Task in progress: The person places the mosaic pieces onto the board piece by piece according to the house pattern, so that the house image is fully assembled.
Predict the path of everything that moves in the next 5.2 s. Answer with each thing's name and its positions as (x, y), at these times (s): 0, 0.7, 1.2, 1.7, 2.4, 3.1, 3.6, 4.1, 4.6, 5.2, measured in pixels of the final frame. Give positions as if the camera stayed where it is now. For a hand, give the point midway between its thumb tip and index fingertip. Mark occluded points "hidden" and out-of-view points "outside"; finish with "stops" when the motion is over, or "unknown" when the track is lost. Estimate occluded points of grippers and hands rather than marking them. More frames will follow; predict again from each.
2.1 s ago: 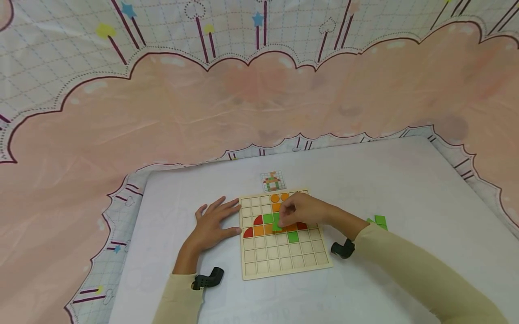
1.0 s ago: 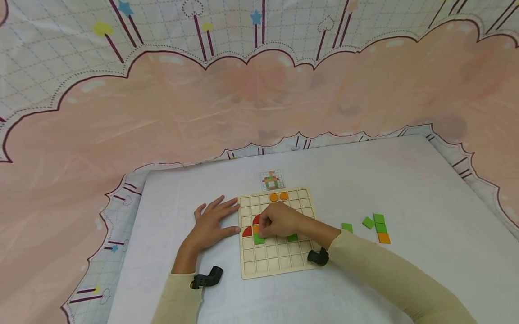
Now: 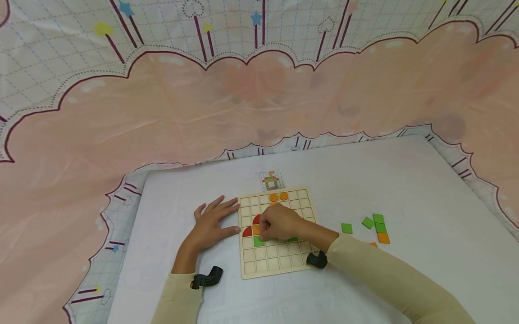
green square tile: (347, 229) (347, 229) (347, 229) (347, 229) (345, 227) (345, 227) (340, 229) (316, 232) (299, 235) (294, 243)
right hand: (257, 238) (266, 235) (292, 226) (324, 223) (340, 228) (338, 229) (334, 226) (310, 228) (294, 231) (289, 240)

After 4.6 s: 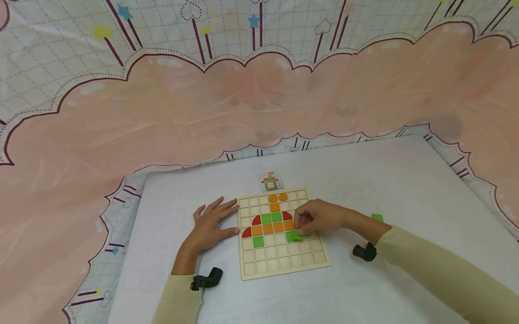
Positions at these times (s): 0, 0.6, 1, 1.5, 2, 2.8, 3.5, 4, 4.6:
green square tile: (298, 236) (294, 243) (294, 247) stops
right hand: (293, 232) (288, 241) (288, 244) (288, 245) (289, 246) (322, 226) (355, 219) stops

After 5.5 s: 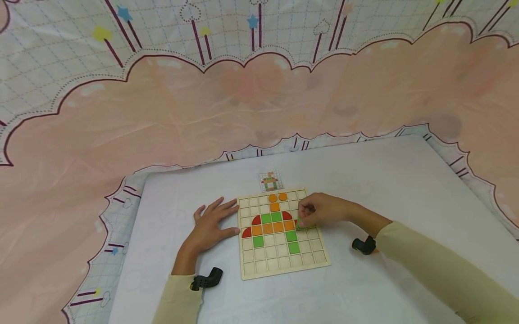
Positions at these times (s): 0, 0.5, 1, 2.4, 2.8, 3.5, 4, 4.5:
green square tile: (301, 224) (274, 236) (261, 248) (259, 254) stops
right hand: (296, 224) (269, 233) (258, 244) (257, 250) (270, 254) (328, 218) (359, 213) (371, 222)

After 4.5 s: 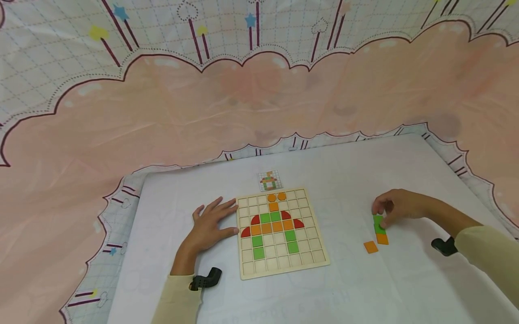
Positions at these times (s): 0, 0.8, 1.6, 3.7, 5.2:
green square tile: (378, 220) (378, 220) (373, 211) (314, 224) (295, 254)
green square tile: (379, 229) (379, 229) (372, 220) hidden (372, 221)
right hand: (370, 221) (371, 220) (367, 212) (308, 223) (291, 251)

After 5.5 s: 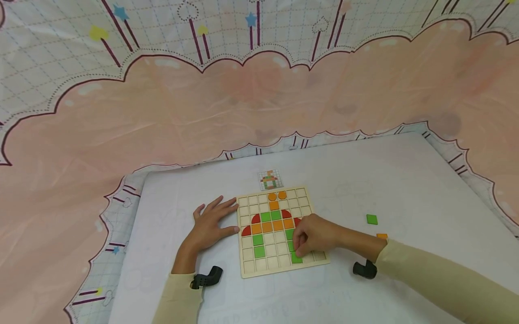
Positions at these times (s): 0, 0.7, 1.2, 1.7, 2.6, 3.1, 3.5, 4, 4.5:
green square tile: (372, 220) (372, 220) (372, 220) (372, 220) (372, 220) (372, 220) (370, 219) (369, 219) (355, 218)
right hand: (291, 254) (290, 256) (290, 256) (298, 251) (343, 213) (360, 215) (363, 219) (363, 218) (347, 215)

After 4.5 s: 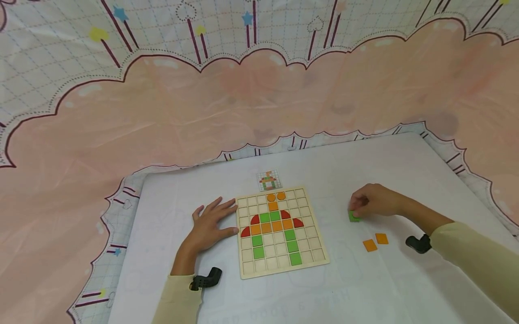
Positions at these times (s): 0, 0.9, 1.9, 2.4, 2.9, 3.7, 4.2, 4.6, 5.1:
green square tile: (354, 216) (312, 217) (275, 234) (264, 254) (263, 260) stops
right hand: (346, 214) (304, 214) (266, 233) (259, 250) (258, 258) (259, 262) (270, 257) (291, 242) (320, 230)

